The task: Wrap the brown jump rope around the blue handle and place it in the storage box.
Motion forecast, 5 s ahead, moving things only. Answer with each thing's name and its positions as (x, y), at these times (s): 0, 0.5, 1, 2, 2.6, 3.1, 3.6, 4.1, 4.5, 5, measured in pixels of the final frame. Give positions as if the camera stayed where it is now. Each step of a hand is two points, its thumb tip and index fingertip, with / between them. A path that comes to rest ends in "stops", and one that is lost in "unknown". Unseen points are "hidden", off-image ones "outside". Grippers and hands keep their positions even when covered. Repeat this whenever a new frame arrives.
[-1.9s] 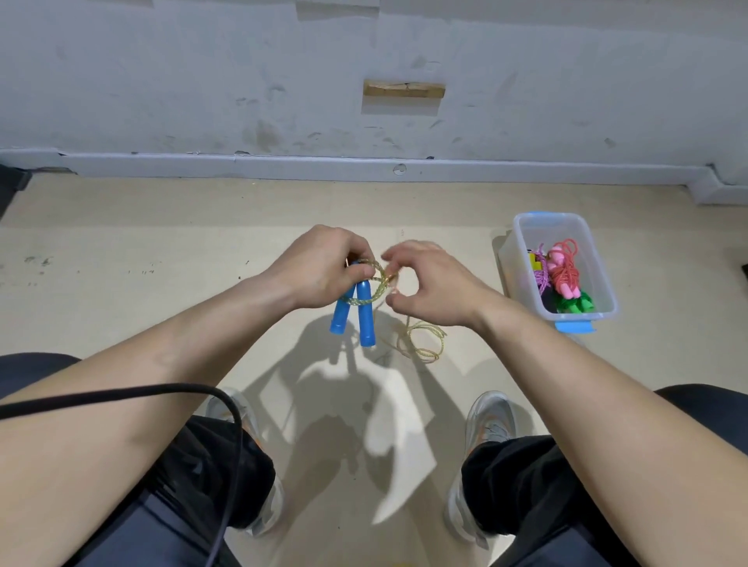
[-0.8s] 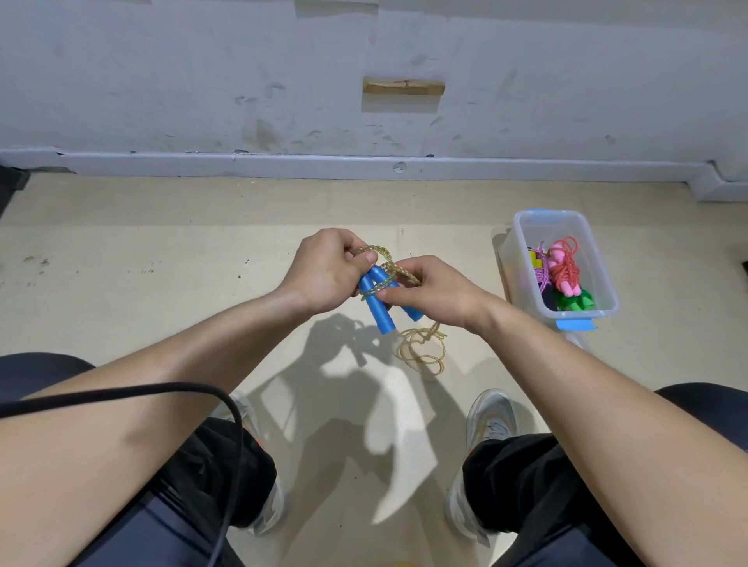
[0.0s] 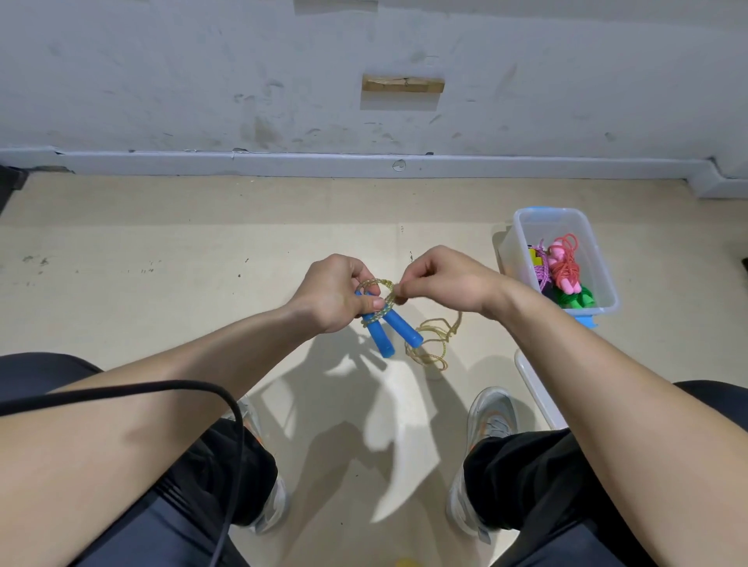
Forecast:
brown jump rope with blue handles: (380, 314) (411, 281) (371, 231) (408, 255) (370, 239) (406, 263) (383, 231) (369, 240) (401, 255) (368, 227)
left hand: (380, 303)/(372, 296) (400, 278)/(403, 268) (356, 229)/(359, 226) (386, 247)/(392, 240) (354, 230)/(351, 226) (385, 251)/(387, 245) (359, 224)/(366, 224) (349, 225)/(347, 221) (378, 237)/(382, 234) (344, 219)/(346, 222)
right hand: (394, 288)/(398, 301) (438, 222)/(437, 247) (386, 268)/(373, 281) (416, 245)/(423, 250) (375, 263)/(382, 288) (422, 241)/(424, 243) (394, 260)/(390, 281) (388, 259)/(405, 280) (418, 231)/(428, 236) (383, 271)/(385, 312)

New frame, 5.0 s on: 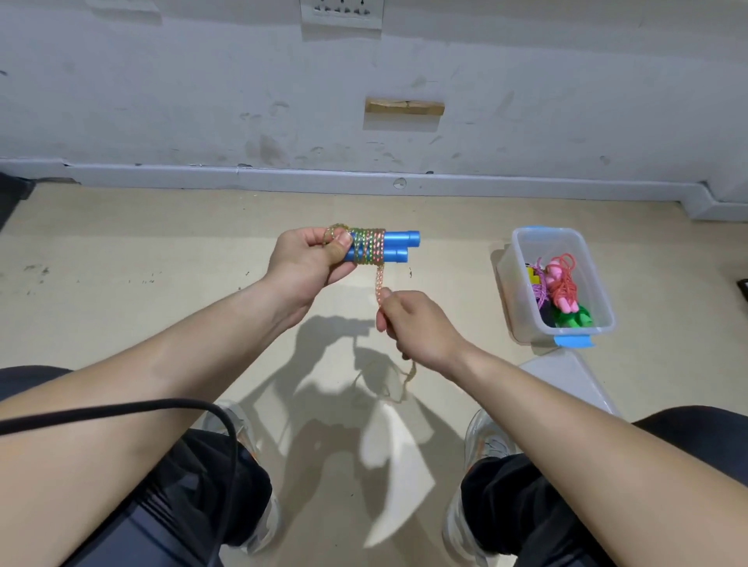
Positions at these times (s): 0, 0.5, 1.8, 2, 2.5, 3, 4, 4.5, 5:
brown jump rope with blue handles: (369, 246) (384, 291) (384, 259) (394, 279) (388, 245) (384, 269) (391, 252) (385, 261) (388, 278)
left hand: (346, 237)/(347, 240) (376, 274)/(375, 271) (359, 245)/(356, 248) (375, 261)/(371, 263) (364, 237)/(376, 242) (359, 250)/(353, 248) (362, 238)/(371, 246) (356, 241)/(352, 240) (363, 255)/(359, 258)
right hand: (383, 289)/(384, 329) (393, 282)/(395, 294) (400, 276)/(407, 274) (402, 284)/(430, 271) (411, 263)/(411, 283) (395, 292)/(410, 310) (418, 263)/(410, 248) (419, 284)/(412, 285) (432, 290)/(432, 299)

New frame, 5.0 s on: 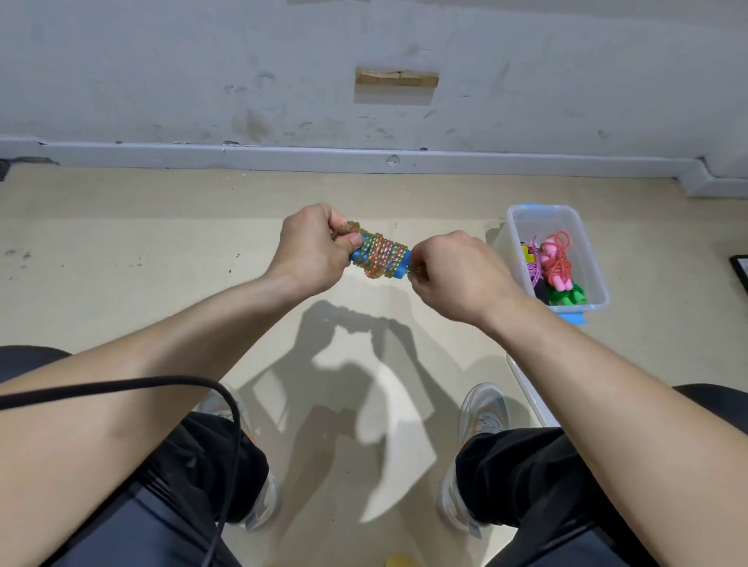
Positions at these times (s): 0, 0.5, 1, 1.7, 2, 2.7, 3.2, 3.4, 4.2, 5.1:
brown jump rope with blue handles: (380, 256) (374, 273) (372, 245) (374, 244) (373, 245) (371, 244) (368, 235) (369, 239) (369, 243) (366, 246)
left hand: (354, 233)/(350, 235) (352, 252)/(349, 257) (363, 217)/(341, 213) (397, 285)/(384, 218) (394, 286)/(386, 225) (397, 284)/(385, 223) (393, 273)/(363, 207) (392, 275)/(365, 210) (398, 277)/(384, 226) (371, 208)/(377, 214)
right hand: (425, 267)/(426, 277) (409, 272)/(411, 270) (397, 259)/(402, 254) (394, 261)/(399, 261) (391, 259)/(398, 261) (389, 253)/(392, 263) (388, 248)/(393, 262) (388, 250)/(393, 264) (386, 237)/(393, 262) (377, 246)/(387, 267)

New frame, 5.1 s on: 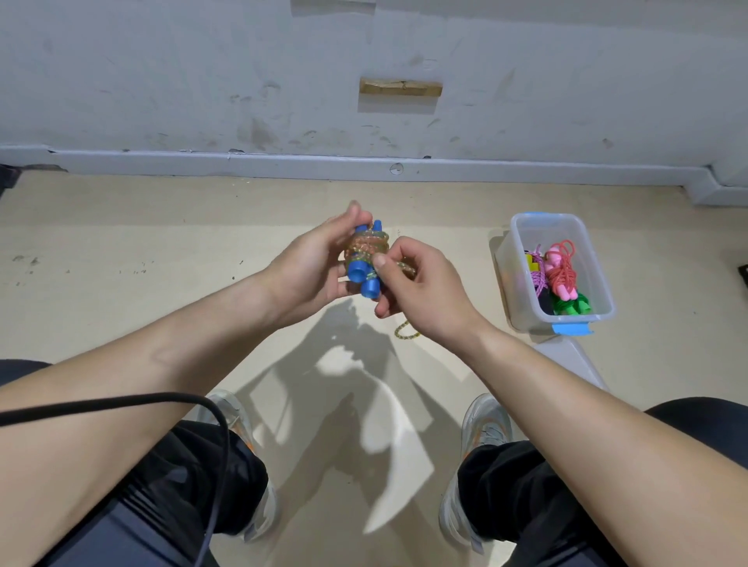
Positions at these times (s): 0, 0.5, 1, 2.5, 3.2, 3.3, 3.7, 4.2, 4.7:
brown jump rope with blue handles: (367, 257) (362, 270) (366, 264) (380, 266) (377, 270) (377, 273) (369, 285) (383, 300) (364, 287)
left hand: (372, 219)/(378, 225) (371, 260)/(371, 225) (374, 272)/(381, 231) (380, 261)/(384, 226) (380, 269)/(385, 232) (380, 270)/(385, 233) (360, 232)/(381, 239) (378, 255)/(369, 258) (346, 232)/(348, 237)
right hand: (378, 257)/(387, 278) (377, 270)/(388, 271) (417, 265)/(382, 258) (408, 226)/(403, 224) (400, 241)/(401, 241) (397, 244)/(400, 246) (389, 251)/(393, 258) (389, 265)/(394, 264) (362, 268)/(369, 250)

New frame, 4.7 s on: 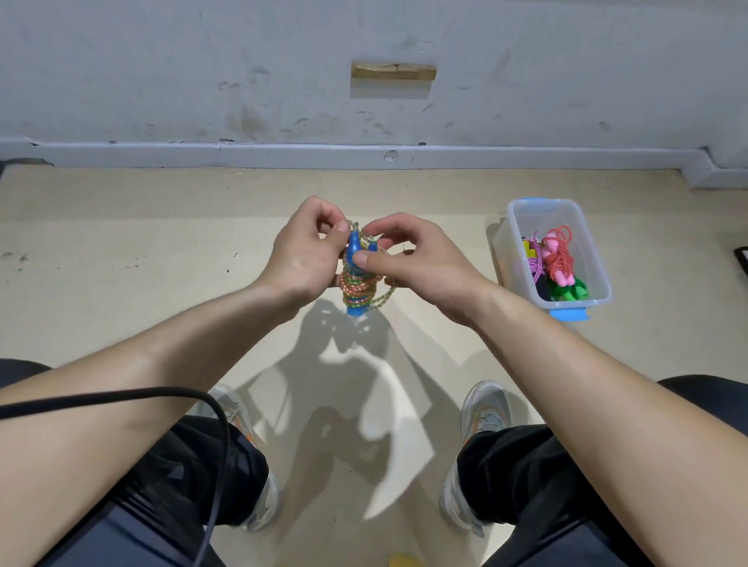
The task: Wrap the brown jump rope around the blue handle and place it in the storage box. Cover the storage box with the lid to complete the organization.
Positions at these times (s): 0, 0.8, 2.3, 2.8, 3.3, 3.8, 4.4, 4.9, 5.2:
brown jump rope with blue handles: (360, 276) (380, 279) (557, 266) (558, 256) (536, 259) stops
translucent lid with blue handle: (572, 368) (572, 368) (572, 368) (572, 368) (572, 368) (572, 368) (570, 386) (526, 365) (542, 291)
left hand: (340, 220)/(343, 225) (318, 226)/(323, 227) (578, 237)/(577, 261) (559, 244)/(563, 247) (536, 249)/(540, 252) (540, 320)/(536, 329) (534, 359)/(527, 333) (486, 311)/(474, 308) (480, 222)/(488, 231)
right hand: (357, 257)/(364, 238) (356, 278)/(377, 269) (575, 256)/(581, 247) (564, 266)/(571, 258) (555, 268)/(558, 270) (598, 367)/(598, 364) (587, 433)/(605, 449) (579, 424)/(573, 428) (594, 374)/(587, 361)

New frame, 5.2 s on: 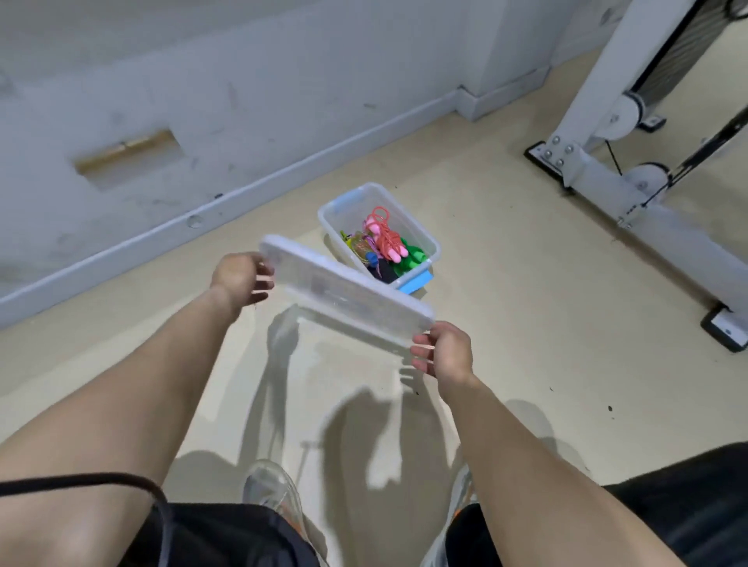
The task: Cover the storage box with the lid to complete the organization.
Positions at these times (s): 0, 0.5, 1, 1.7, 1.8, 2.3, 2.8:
clear storage box with blue latches: (380, 238) (380, 238) (380, 238) (300, 310) (300, 310) (299, 307) (289, 292)
translucent lid with blue handle: (347, 292) (362, 251) (379, 241) (303, 307) (304, 307) (304, 308) (294, 290)
left hand: (260, 260)/(276, 263) (303, 217)/(299, 212) (327, 205)/(325, 203) (235, 326)/(232, 343) (238, 325)/(232, 337) (236, 325)/(229, 327) (231, 306)/(228, 303)
right hand: (432, 338)/(420, 330) (415, 287)/(419, 286) (411, 272)/(407, 273) (359, 290)/(365, 301) (358, 292)/(372, 292) (362, 292)/(372, 287) (356, 290)/(356, 280)

